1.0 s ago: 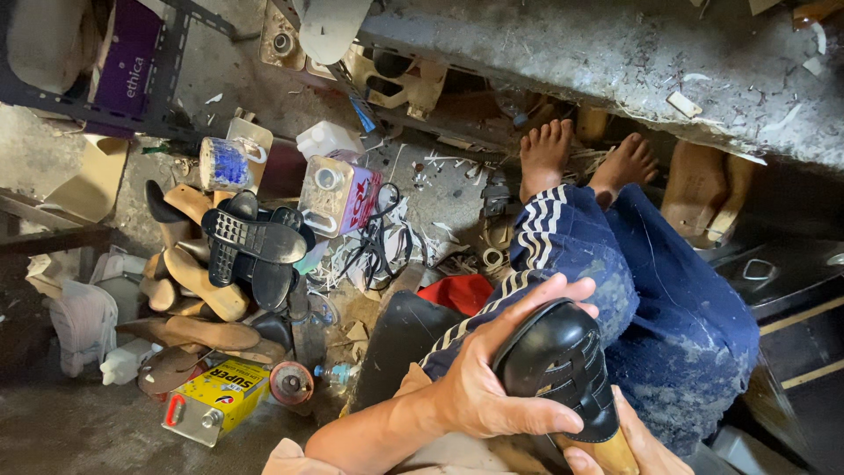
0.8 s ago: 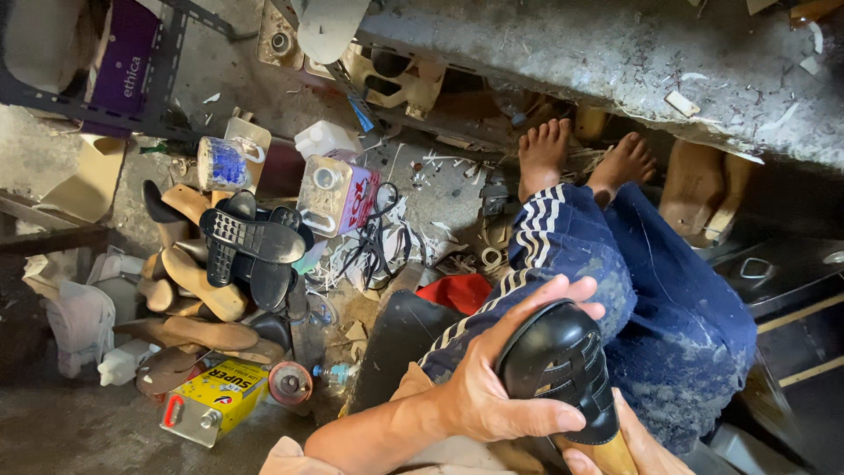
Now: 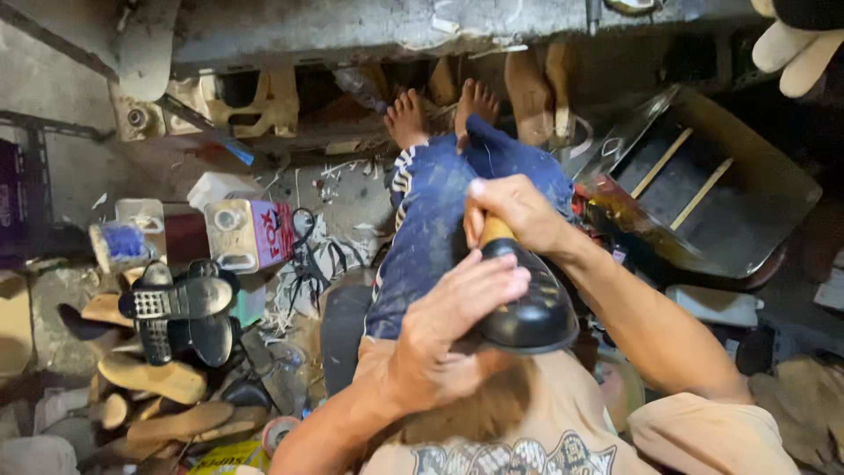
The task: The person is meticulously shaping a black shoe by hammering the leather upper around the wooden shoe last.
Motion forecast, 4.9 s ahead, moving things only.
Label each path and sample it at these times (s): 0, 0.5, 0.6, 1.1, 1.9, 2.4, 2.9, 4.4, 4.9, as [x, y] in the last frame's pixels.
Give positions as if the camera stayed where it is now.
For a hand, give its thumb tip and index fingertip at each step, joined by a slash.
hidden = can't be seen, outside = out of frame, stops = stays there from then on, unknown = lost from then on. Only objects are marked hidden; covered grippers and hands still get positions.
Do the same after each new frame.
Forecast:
black leather shoe on a wooden last: [524, 300] [584, 282] [593, 281] [573, 270] [552, 302] [544, 303] [541, 300] [533, 308] [532, 312]
left hand: [522, 352]/[520, 290] [605, 331]/[604, 274] [615, 328]/[614, 270] [623, 319]/[614, 263] [557, 363]/[550, 301] [552, 356]/[540, 305] [552, 355]/[537, 301] [544, 390]/[538, 329] [544, 391]/[534, 336]
right hand: [475, 190]/[481, 237] [614, 352]/[670, 305] [613, 342]/[664, 312] [611, 321]/[660, 325] [558, 391]/[597, 282] [566, 369]/[596, 360] [552, 363]/[593, 353] [565, 385]/[632, 298] [560, 399]/[603, 288]

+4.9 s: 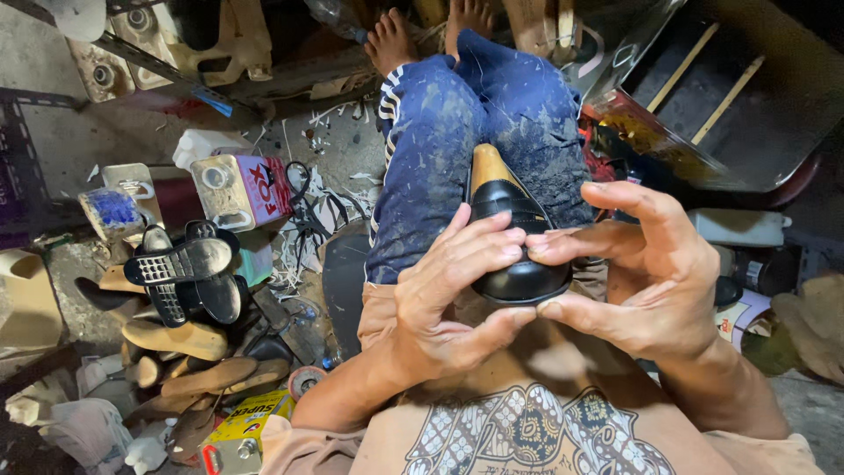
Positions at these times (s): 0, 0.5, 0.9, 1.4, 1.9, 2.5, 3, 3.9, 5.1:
black leather shoe on a wooden last: [514, 232] [529, 233] [527, 230] [520, 237] [488, 261] [507, 194] [515, 185] [507, 187] [486, 183]
left hand: [528, 314]/[515, 257] [548, 317]/[541, 254] [549, 315]/[545, 258] [541, 324]/[527, 275] [471, 359]/[422, 289] [497, 274]/[465, 213] [492, 272]/[467, 213] [493, 274]/[464, 224] [475, 230]/[460, 202]
right hand: [549, 322]/[594, 198] [585, 314]/[646, 193] [587, 314]/[650, 195] [559, 327]/[600, 203] [709, 164]/[624, 120] [509, 221]/[530, 148] [527, 228]/[558, 191] [492, 227]/[503, 112] [507, 235]/[534, 190]

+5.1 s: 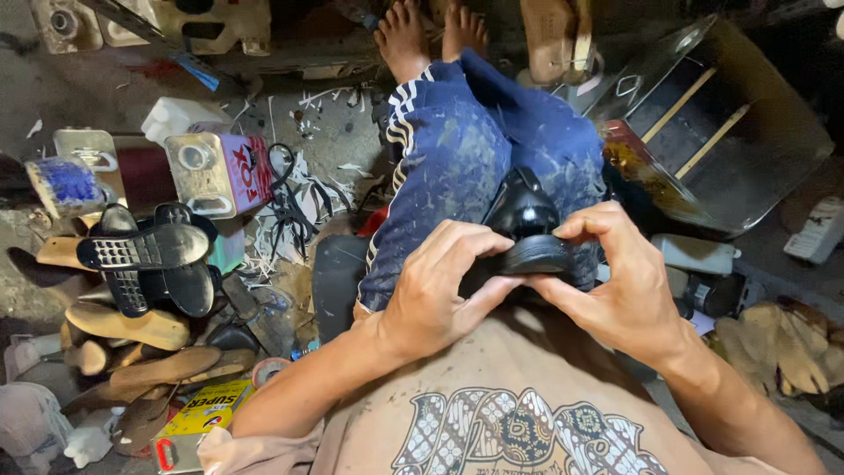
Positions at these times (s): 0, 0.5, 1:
black leather shoe on a wooden last: [526, 231] [520, 208] [519, 195]
left hand: [517, 282]/[506, 252] [524, 252]/[500, 227] [518, 234]/[499, 209]
right hand: [534, 278]/[569, 240] [538, 260]/[563, 238] [533, 245]/[562, 224]

